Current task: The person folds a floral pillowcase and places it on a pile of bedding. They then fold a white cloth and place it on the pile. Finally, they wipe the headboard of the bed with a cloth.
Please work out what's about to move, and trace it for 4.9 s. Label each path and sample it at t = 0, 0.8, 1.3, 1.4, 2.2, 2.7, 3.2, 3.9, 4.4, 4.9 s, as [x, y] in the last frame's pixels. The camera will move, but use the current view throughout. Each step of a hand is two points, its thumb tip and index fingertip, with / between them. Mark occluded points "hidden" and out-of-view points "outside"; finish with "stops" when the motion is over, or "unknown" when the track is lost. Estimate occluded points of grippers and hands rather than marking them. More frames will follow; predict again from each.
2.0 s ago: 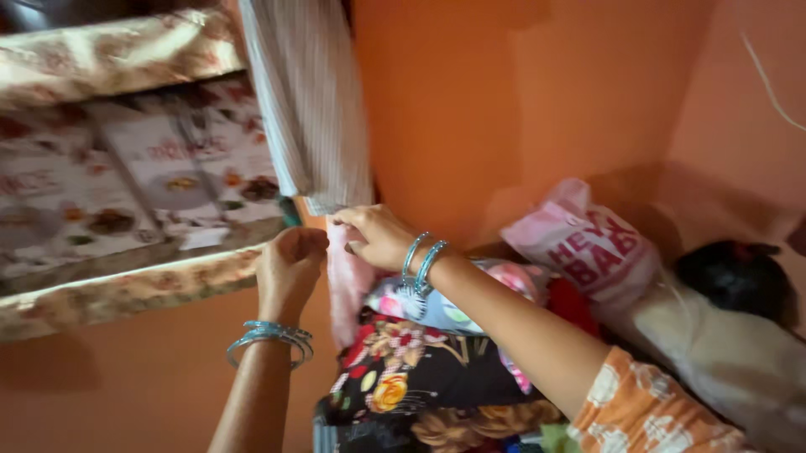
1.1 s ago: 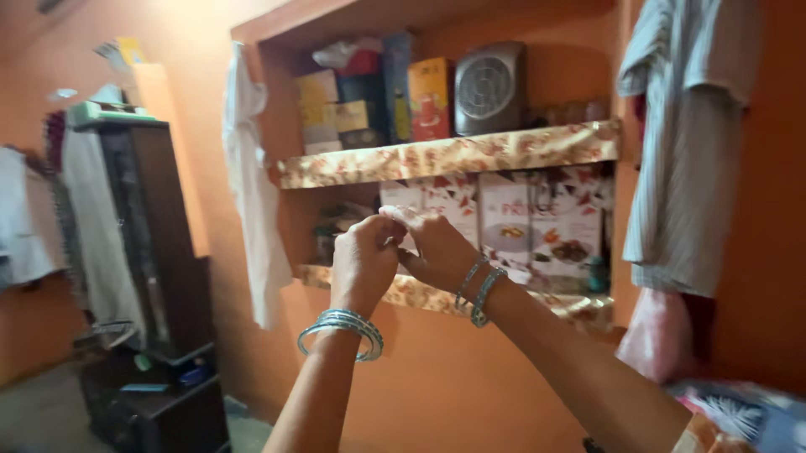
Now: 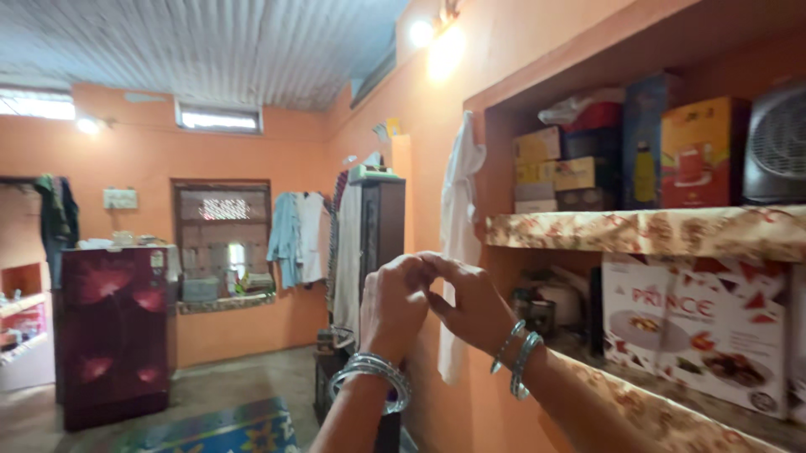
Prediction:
left hand: [418, 281]/[429, 267] [280, 254]/[293, 244] [154, 263]/[159, 257] [110, 282]/[121, 270] outside unknown
right hand: [428, 296]/[421, 255] [287, 264]/[279, 234] [145, 280]/[138, 251] [110, 285]/[104, 261] outside unknown

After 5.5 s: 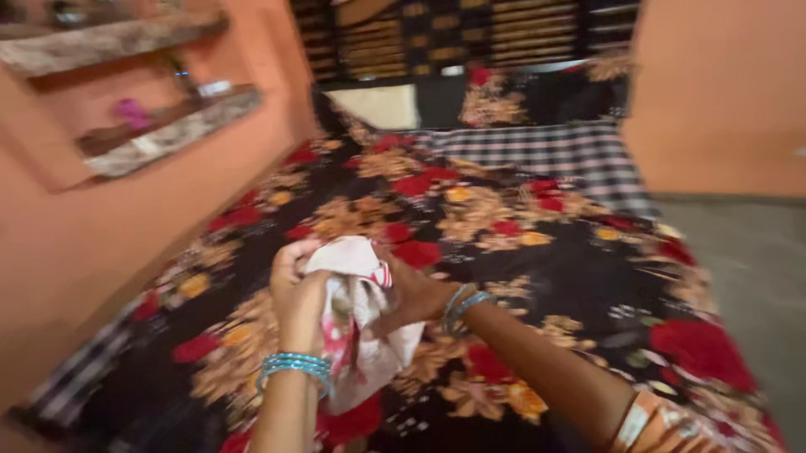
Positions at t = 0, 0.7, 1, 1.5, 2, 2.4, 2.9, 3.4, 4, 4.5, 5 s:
white and red patterned cloth: [359, 317] outside hidden hidden hidden hidden outside outside outside outside hidden
right hand: [375, 336]/[375, 247] outside unknown

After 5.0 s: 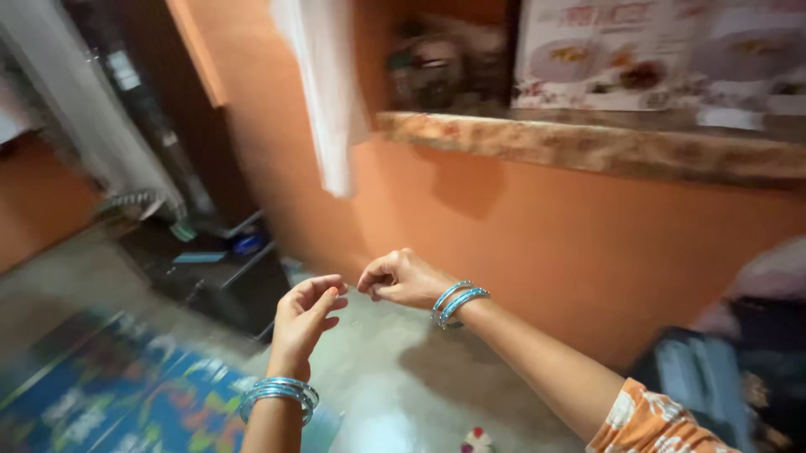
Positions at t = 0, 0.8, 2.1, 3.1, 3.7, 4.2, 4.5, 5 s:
left hand: [335, 289]/[340, 282] outside unknown
right hand: [377, 288]/[363, 288] outside unknown

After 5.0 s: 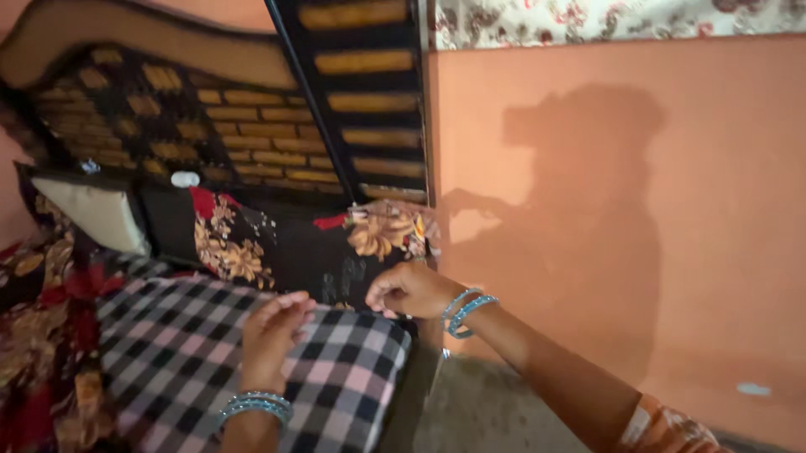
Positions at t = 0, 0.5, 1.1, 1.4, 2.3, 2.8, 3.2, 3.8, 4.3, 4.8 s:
small pink wiping cloth: hidden hidden hidden hidden [272, 185] [260, 198] [286, 220] [302, 238] [313, 244] [244, 230]
left hand: [300, 303]/[304, 295] [314, 245]/[319, 239] [330, 235]/[334, 232] [333, 244]/[334, 235] [272, 179]/[287, 184] [252, 217]/[247, 207] [277, 234]/[281, 226] [268, 236]/[268, 237] [265, 236]/[260, 235] [213, 246]/[190, 228]
right hand: [385, 303]/[374, 308] [388, 250]/[379, 247] [384, 251]/[369, 218] [388, 233]/[369, 223] [308, 205]/[282, 179] [251, 190]/[242, 164] [285, 205]/[274, 189] [297, 227]/[294, 216] [317, 240]/[298, 227] [244, 228]/[236, 214]

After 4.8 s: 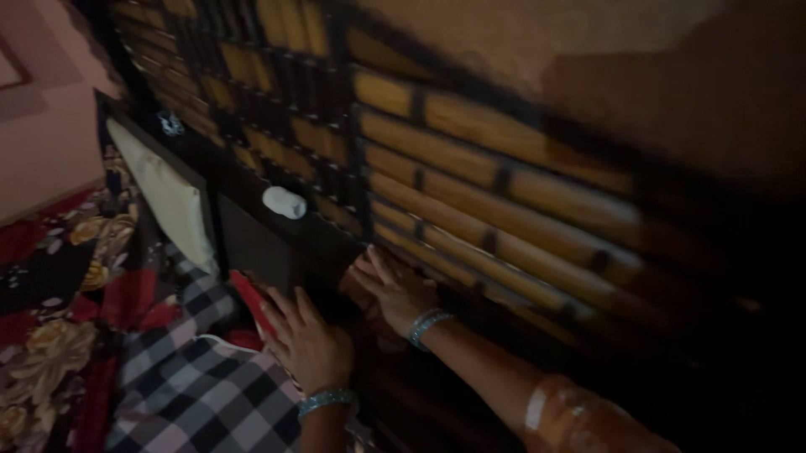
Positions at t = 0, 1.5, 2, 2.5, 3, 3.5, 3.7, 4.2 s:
small pink wiping cloth: [371, 299] [454, 347] [603, 439] outside outside [546, 357] [520, 338] [496, 332]
left hand: [326, 329]/[295, 292] [439, 366]/[398, 333] [509, 395]/[464, 354] [543, 396]/[490, 352] [534, 392]/[477, 349] [456, 408]/[442, 397] [459, 417]/[447, 421] [451, 393]/[449, 413]
right hand: [372, 298]/[362, 268] [449, 355]/[431, 333] outside/[575, 431] outside outside [575, 366]/[555, 333] [543, 351]/[525, 312] [510, 377]/[487, 370]

